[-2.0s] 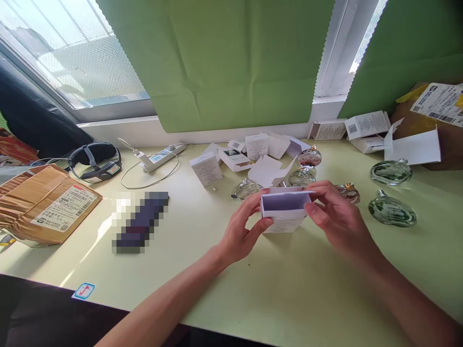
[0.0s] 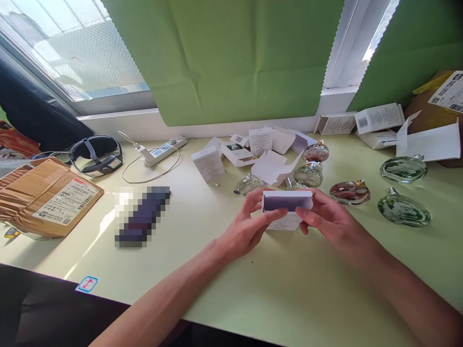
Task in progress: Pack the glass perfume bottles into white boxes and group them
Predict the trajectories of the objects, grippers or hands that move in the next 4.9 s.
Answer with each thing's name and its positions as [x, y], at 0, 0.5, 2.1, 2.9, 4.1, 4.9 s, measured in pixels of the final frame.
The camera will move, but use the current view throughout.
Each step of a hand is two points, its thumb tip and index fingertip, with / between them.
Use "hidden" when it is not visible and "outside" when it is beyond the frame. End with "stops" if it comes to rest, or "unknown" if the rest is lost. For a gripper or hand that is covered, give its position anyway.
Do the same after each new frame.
white perfume box with lavender interior: [287, 209] [287, 210] [288, 219] stops
round greenish glass perfume bottle: [404, 210] [404, 210] [400, 212] hidden [316, 269] [294, 266]
small shiny perfume cap: [237, 189] [237, 189] [237, 189] [236, 193] hidden [307, 261]
left hand: [267, 221]/[288, 214] [268, 222]/[288, 215] [278, 233]/[264, 194] [235, 190]/[240, 183] [315, 284]/[332, 271] [313, 279]/[325, 253]
right hand: [299, 209]/[292, 199] [298, 210]/[290, 198] [400, 179]/[403, 194] unknown

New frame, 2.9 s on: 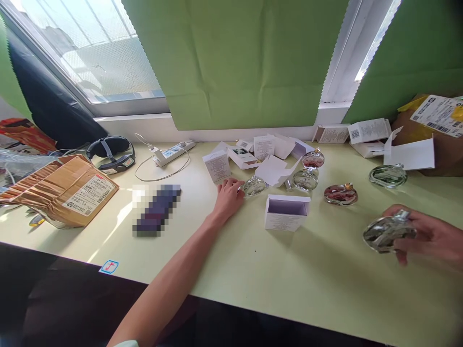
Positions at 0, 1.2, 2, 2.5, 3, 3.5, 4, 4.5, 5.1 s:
white perfume box with lavender interior: [287, 212] [287, 212] [287, 212] [285, 206] [277, 206] stops
round greenish glass perfume bottle: hidden [310, 255] [291, 249] [317, 225] [284, 183] [279, 179] [275, 181] [273, 184] [273, 185]
small shiny perfume cap: [240, 192] hidden [302, 249] [341, 215] [285, 169] [293, 163] [288, 167] [283, 171] [281, 173]
left hand: [240, 190]/[245, 183] [306, 261]/[319, 247] [305, 260]/[315, 235] [281, 218]/[275, 196] [273, 207]/[271, 193] [272, 207]/[261, 185] stops

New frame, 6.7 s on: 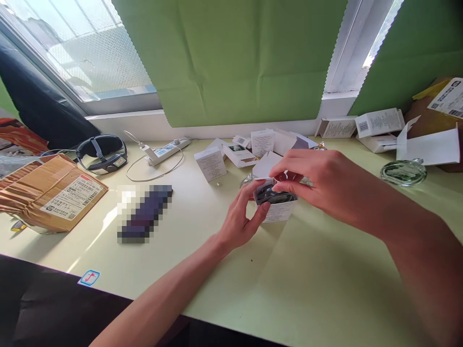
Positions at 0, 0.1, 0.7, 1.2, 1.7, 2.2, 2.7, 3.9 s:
round greenish glass perfume bottle: [274, 194] [274, 195] [265, 195] [263, 197] [263, 196] [273, 199] [273, 200] [270, 210]
small shiny perfume cap: hidden hidden hidden hidden hidden [273, 196] [274, 198] [268, 207]
left hand: [267, 207]/[266, 183] [267, 207]/[266, 183] [266, 207]/[266, 182] [267, 207]/[266, 183] [268, 208]/[266, 182] [267, 208]/[265, 184] [257, 200]/[265, 183] [262, 196]/[261, 195]
right hand: [277, 185]/[274, 188] [277, 186]/[273, 187] [273, 188]/[266, 191] [271, 191]/[269, 194] [274, 194]/[270, 199] [295, 176]/[290, 182] [298, 183]/[294, 195] [299, 215]/[286, 215]

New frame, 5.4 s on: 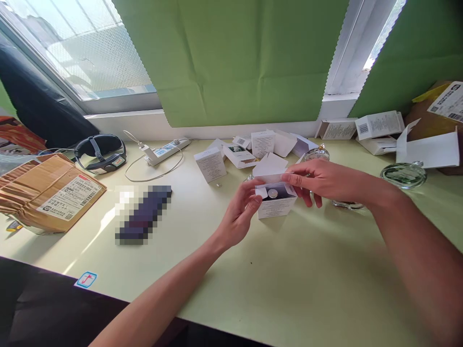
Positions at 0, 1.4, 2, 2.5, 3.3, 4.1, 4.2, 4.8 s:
left hand: [260, 198]/[264, 185] [262, 201]/[263, 188] [262, 204]/[275, 198] [261, 204]/[275, 199] [267, 208]/[275, 200] [264, 207]/[276, 193] [264, 206]/[275, 193] [250, 201]/[265, 181]
right hand: [285, 184]/[295, 195] [284, 195]/[272, 188] [286, 196]/[273, 186] [285, 193]/[273, 185] [282, 194]/[268, 185] [279, 189]/[265, 184] [279, 189]/[265, 184] [362, 153]/[345, 144]

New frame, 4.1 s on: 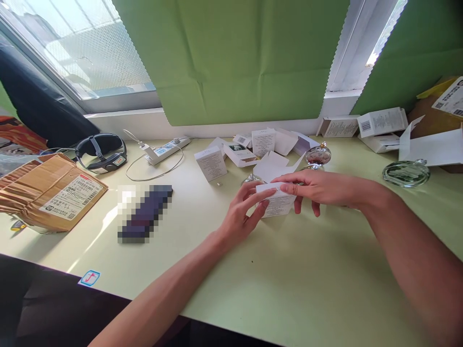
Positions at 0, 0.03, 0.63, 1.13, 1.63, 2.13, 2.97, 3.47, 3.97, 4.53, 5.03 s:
white perfume box with lavender interior: [276, 200] [276, 199] [276, 189] [200, 171] [206, 174] stops
closed white box with printed text: [263, 142] [263, 142] [263, 142] [263, 142] [263, 142] [263, 142] [256, 126] [196, 126] hidden hidden [183, 149]
left hand: [265, 205]/[277, 192] [265, 205]/[276, 192] [251, 199]/[266, 179] [183, 180]/[180, 167] [191, 176]/[172, 154] [265, 139]/[266, 134] [250, 121]/[253, 111] [188, 121]/[190, 111] unknown
right hand: [280, 188]/[266, 183] [280, 187]/[266, 183] [365, 151]/[347, 142] [393, 147]/[381, 142] outside [448, 124]/outside [462, 107]/outside [455, 109]/outside [457, 107]/outside [461, 107]/outside outside

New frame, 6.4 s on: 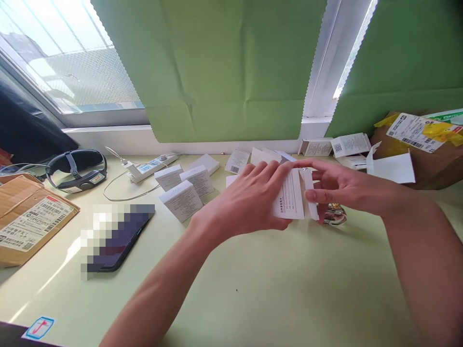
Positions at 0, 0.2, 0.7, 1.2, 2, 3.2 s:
white box with dark green picture: [293, 194] [295, 198] [298, 204] [302, 210] [304, 207] [299, 206]
left hand: [287, 217]/[301, 171] [287, 218]/[307, 174] [287, 224]/[310, 181] [291, 228]/[315, 187] [298, 229]/[323, 186] [302, 234]/[323, 175]
right hand: [307, 196]/[288, 162] [304, 203]/[287, 165] [307, 209]/[285, 166] [314, 217]/[287, 166] [313, 208]/[290, 167] [313, 202]/[288, 163]

